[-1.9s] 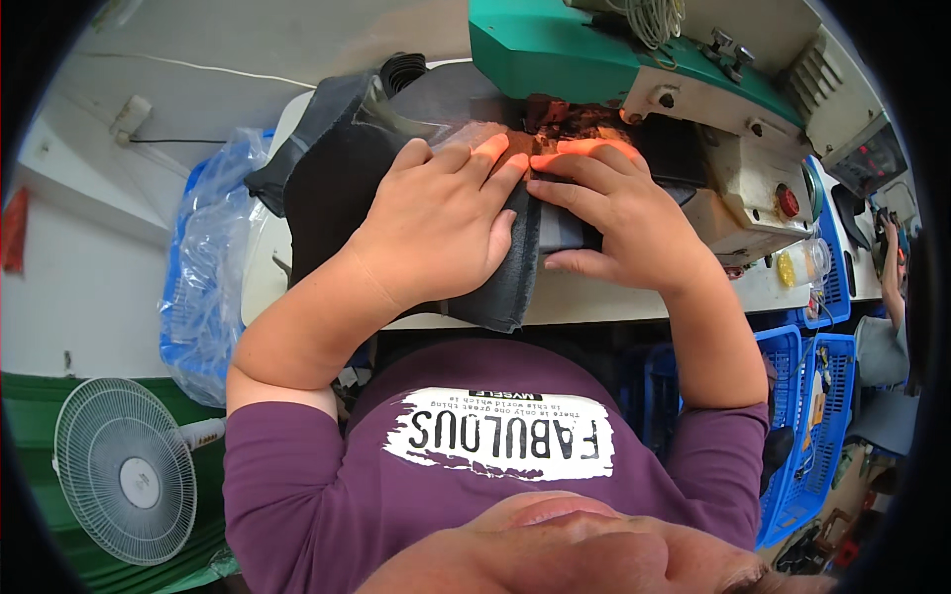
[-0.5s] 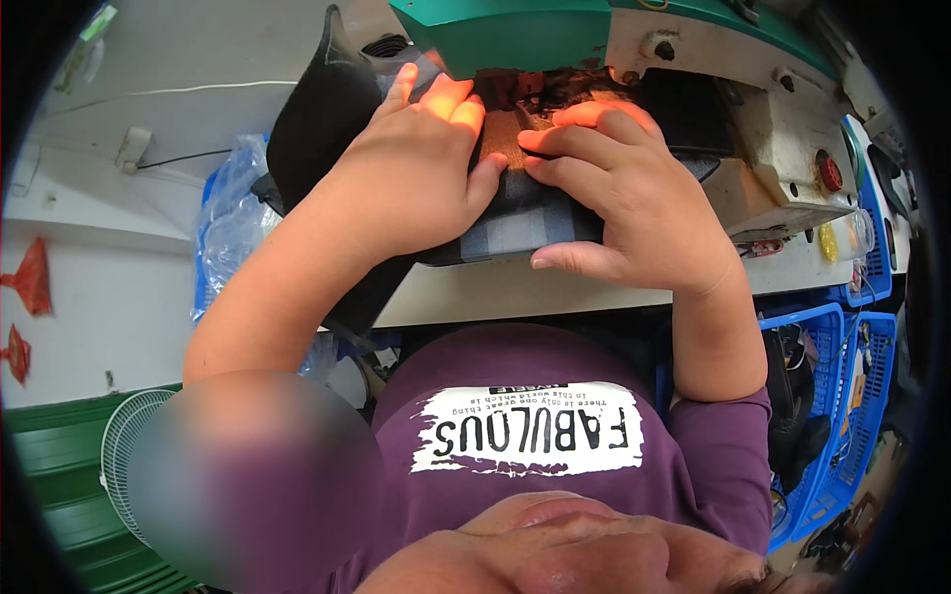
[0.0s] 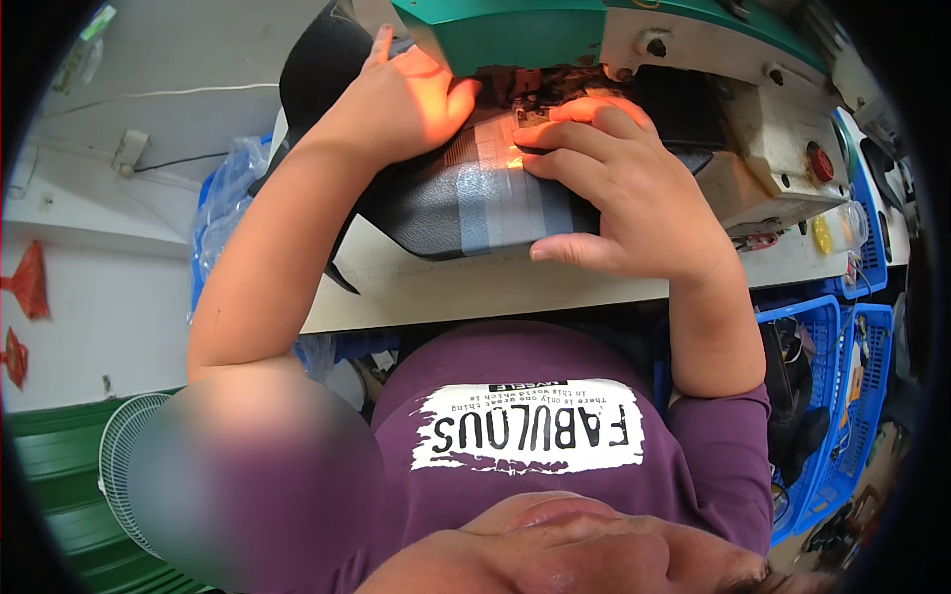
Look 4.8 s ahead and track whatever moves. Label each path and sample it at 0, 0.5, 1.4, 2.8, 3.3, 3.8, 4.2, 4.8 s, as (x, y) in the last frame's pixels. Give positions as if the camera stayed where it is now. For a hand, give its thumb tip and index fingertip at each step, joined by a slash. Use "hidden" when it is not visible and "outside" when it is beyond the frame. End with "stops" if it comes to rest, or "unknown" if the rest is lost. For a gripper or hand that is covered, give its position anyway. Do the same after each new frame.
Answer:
black leather boot upper: (349, 111) (345, 184) (487, 281) (516, 217) (484, 187) (453, 162) (463, 162) (430, 72)
left hand: (468, 89)/(470, 59) (395, 119)/(417, 95) (503, 159)/(498, 119) (477, 128)/(471, 90) (492, 37)/(506, 26) (468, 17)/(484, 12) (494, 159)/(479, 107) (452, 81)/(460, 54)
right hand: (546, 244)/(545, 165) (536, 247)/(524, 207) (574, 280)/(552, 256) (630, 284)/(632, 264) (592, 205)/(578, 191) (552, 179)/(547, 153) (556, 178)/(542, 159) (555, 178)/(544, 162)

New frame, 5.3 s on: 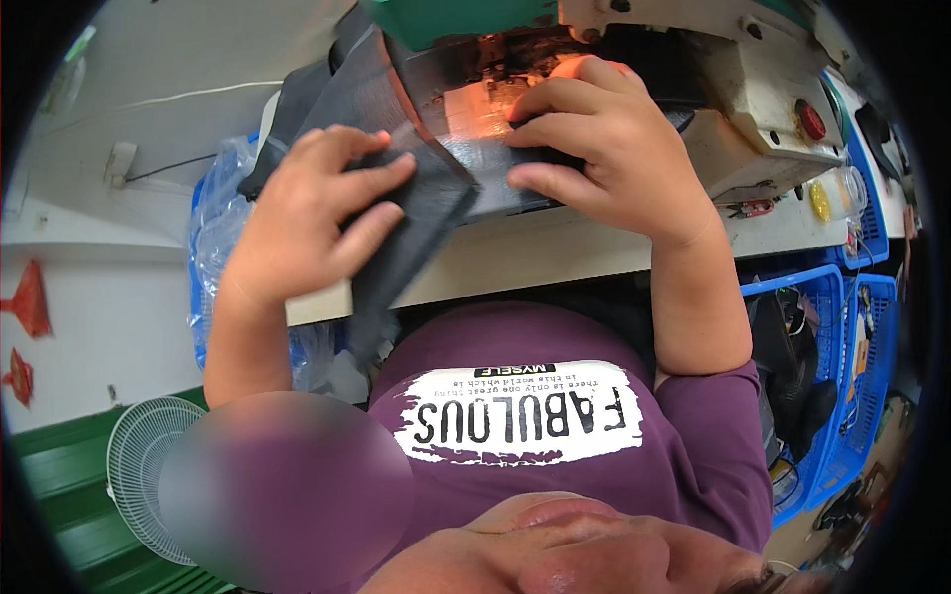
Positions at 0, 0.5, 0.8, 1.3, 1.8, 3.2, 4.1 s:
black leather boot upper: (394, 178) (433, 176) (436, 155) (437, 149) (407, 102) (412, 79) (411, 60)
left hand: (380, 205)/(402, 157) (461, 174)/(463, 121) (473, 148)/(474, 98) (469, 156)/(462, 96) (458, 116)/(436, 51) (447, 115)/(450, 55) (421, 75)/(440, 46)
right hand: (523, 179)/(526, 141) (545, 209)/(500, 171) (565, 193)/(516, 180) (553, 199)/(516, 190) (547, 142)/(516, 124) (526, 141)/(497, 116) (522, 146)/(509, 127)

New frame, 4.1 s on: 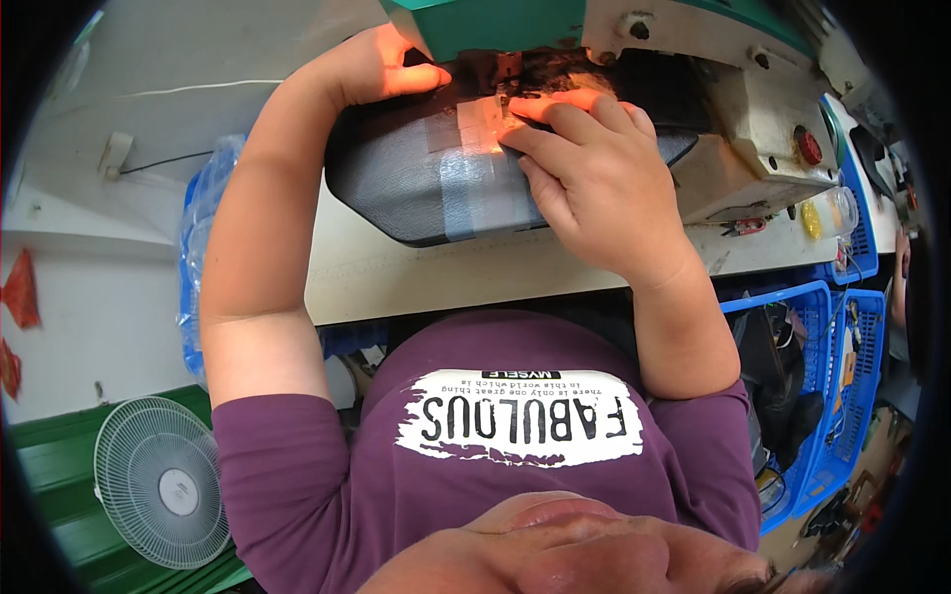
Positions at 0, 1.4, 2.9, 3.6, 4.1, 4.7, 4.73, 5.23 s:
black leather boot upper: (423, 67) (353, 249) (752, 363) (755, 359) (761, 356) (776, 345) (772, 344) (747, 364)
left hand: (433, 83)/(452, 55) (164, 153)/(163, 99) (574, 221)/(573, 221) stops
right hand: (533, 161)/(522, 142) (480, 260)/(450, 225) (753, 347)/(777, 343) (752, 333)/(785, 349) (728, 385)/(754, 347) (756, 415)/(773, 388) (750, 413)/(768, 383) (718, 387)/(728, 348)

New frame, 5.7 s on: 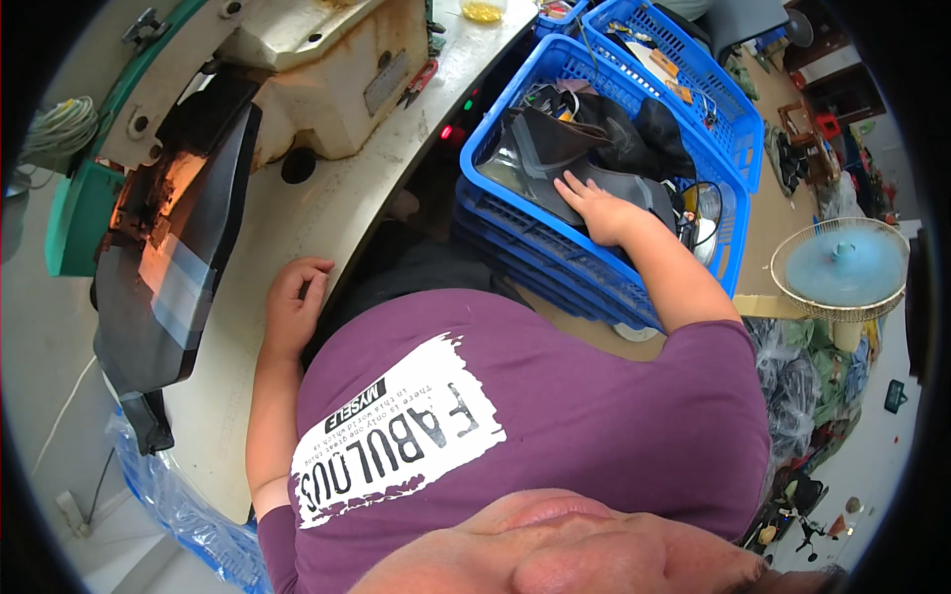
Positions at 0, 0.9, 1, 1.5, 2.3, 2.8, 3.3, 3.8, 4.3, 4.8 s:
black leather boot upper: (580, 166) (572, 172) (571, 172) (567, 171) (581, 168) (570, 165) (565, 161) (566, 159) (571, 141) (571, 141)
left hand: (321, 275)/(322, 275) (323, 275)/(324, 276) (323, 275)/(324, 276) (324, 278)/(326, 278) (320, 277)/(322, 277) (317, 277)/(320, 279) (318, 279)/(320, 280) (317, 278)/(319, 278) (322, 299)/(321, 303) (208, 408)/(207, 395)
right hand: (592, 208)/(561, 181) (532, 127)/(532, 115) (533, 127)/(534, 115) (525, 145)/(544, 105) (523, 197)/(517, 169) (608, 192)/(607, 148) (612, 240)/(627, 177) (620, 241)/(616, 174) (621, 242)/(619, 164) (375, 233)/(350, 232)

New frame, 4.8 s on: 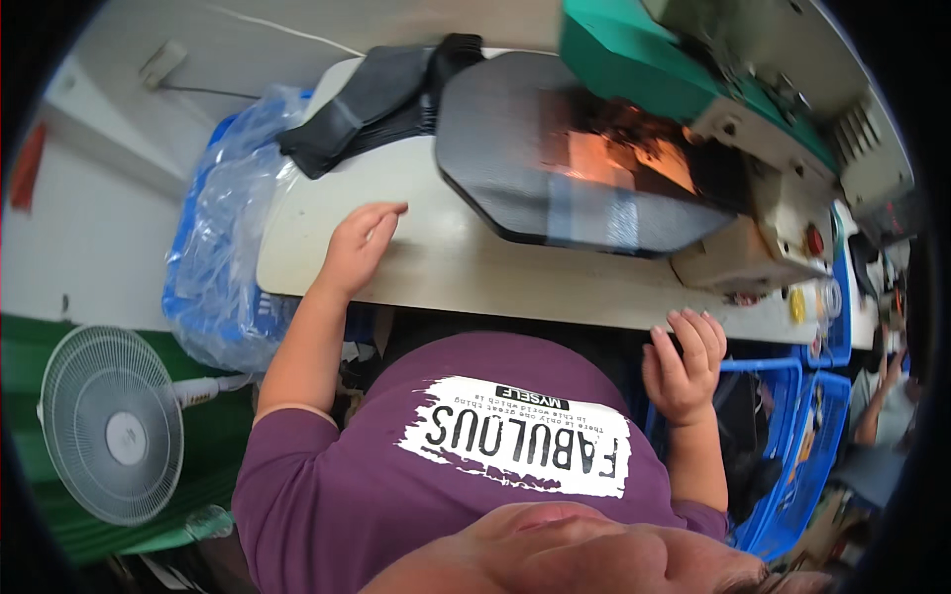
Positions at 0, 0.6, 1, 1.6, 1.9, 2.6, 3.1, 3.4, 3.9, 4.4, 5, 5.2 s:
black leather boot upper: (364, 97) (373, 98) (356, 32) (496, 170) (551, 219) (538, 191) (542, 168) (546, 164) (570, 174) (564, 168) (574, 164) (573, 156)
left hand: (396, 219)/(405, 212) (435, 72)/(429, 57) (331, 41)/(339, 53) (447, 221)/(464, 194) (485, 253)/(505, 225) (527, 191)/(553, 172) (548, 175)/(572, 132) (551, 175)/(570, 123) (569, 211)/(599, 156) (585, 199)/(596, 144) (589, 201)/(595, 148) (579, 190)/(583, 140)
right hand: (654, 344)/(657, 329) (600, 247)/(604, 221) (597, 243)/(600, 222) (593, 257)/(594, 225) (575, 257)/(559, 207) (614, 257)/(604, 214) (609, 256)/(601, 221) (611, 257)/(605, 218) (609, 234)/(624, 178) (605, 215)/(627, 173) (621, 211)/(634, 184) (630, 213)/(635, 191)

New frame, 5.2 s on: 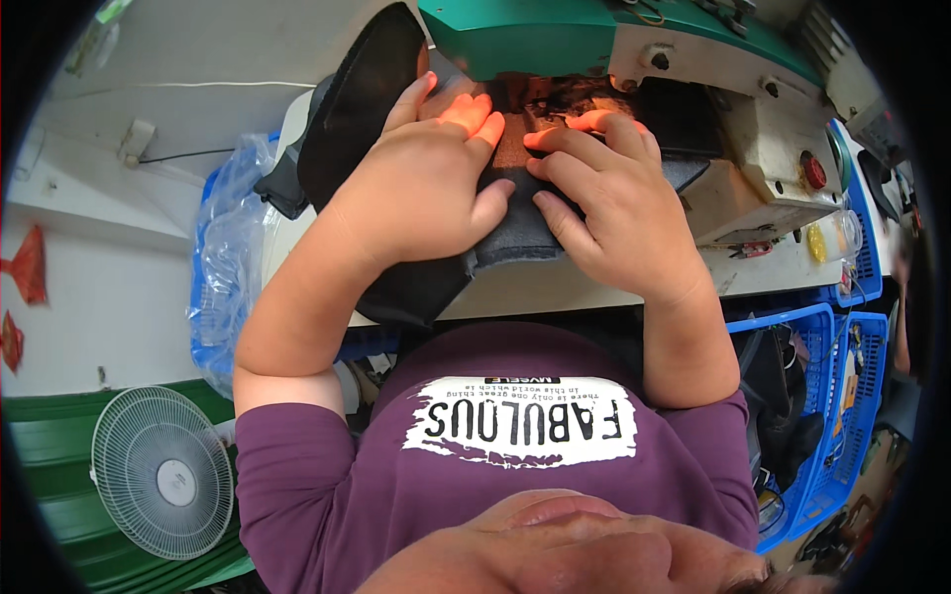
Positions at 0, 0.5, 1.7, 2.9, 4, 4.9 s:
black leather boot upper: (401, 178) (390, 142) (388, 271) (502, 292) (519, 208) (469, 171)
left hand: (491, 184)/(486, 128) (477, 111)/(472, 83) (457, 183)/(485, 144) (511, 160)/(496, 127) (480, 122)/(467, 90) (487, 36)/(499, 36)
right hand: (547, 195)/(548, 168) (543, 194)/(541, 172) (468, 324)/(441, 317) (596, 344)/(595, 299) (622, 261)/(611, 239) (571, 190)/(548, 162)

